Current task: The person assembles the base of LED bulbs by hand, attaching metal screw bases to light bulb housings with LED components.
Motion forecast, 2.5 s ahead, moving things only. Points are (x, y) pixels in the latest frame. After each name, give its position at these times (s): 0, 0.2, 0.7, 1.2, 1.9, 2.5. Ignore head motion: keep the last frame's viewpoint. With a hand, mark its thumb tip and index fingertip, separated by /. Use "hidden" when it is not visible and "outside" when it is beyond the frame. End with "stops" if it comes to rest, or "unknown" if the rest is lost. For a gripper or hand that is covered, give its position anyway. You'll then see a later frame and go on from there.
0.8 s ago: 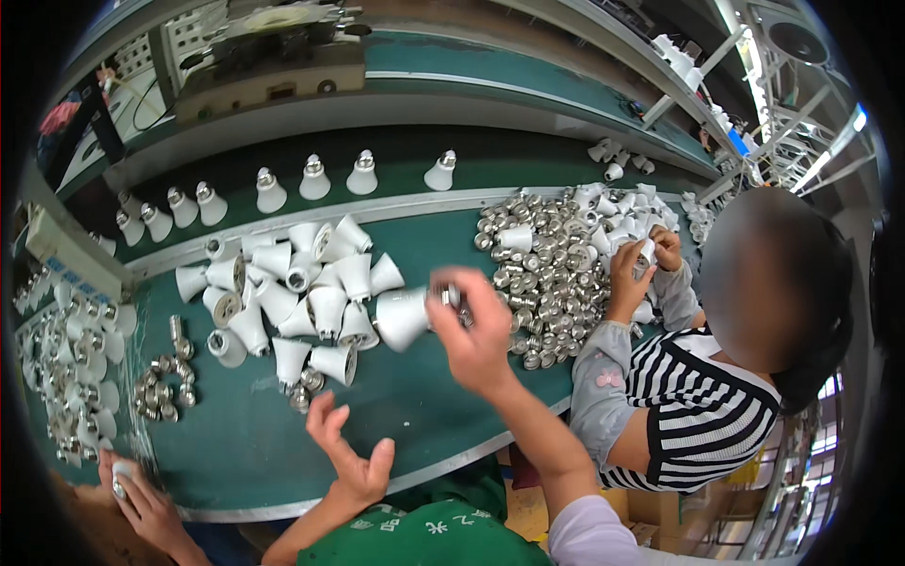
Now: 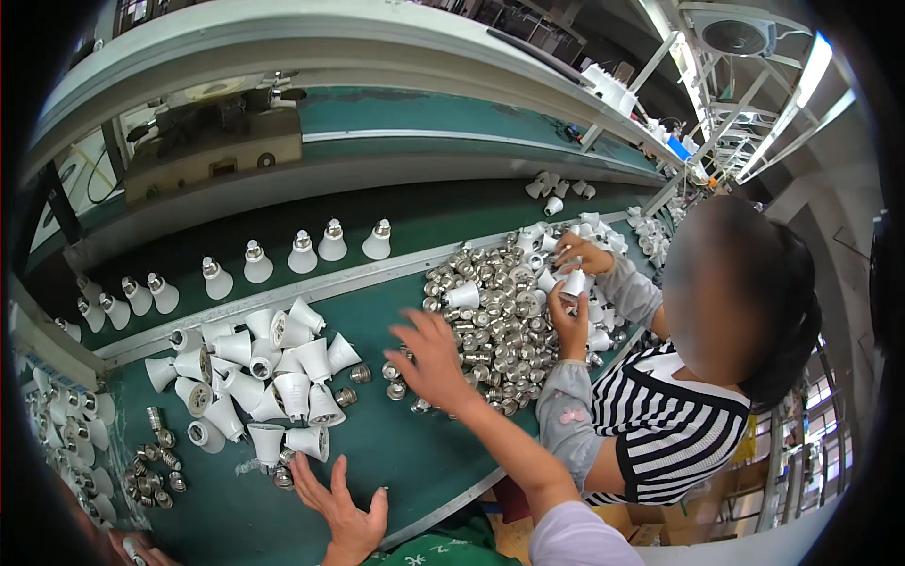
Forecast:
white bulb housing: (307, 441) (307, 441) (307, 436) (324, 457) (396, 513) (406, 522)
metal screw base: hidden hidden hidden (417, 392) (433, 504) (477, 510)
handful of metal screw bases: hidden (385, 387) (381, 397) (413, 438) stops
left hand: (377, 497)/(339, 461) (368, 496)/(322, 464) (349, 460)/(326, 429) (325, 460)/(319, 439) (375, 516)/(365, 481) (407, 541)/(383, 490)
right hand: (390, 357)/(395, 321) (386, 411)/(394, 364) (399, 399)/(391, 375) (417, 405)/(416, 398) (404, 523)/(394, 489) (446, 508)/(448, 504)

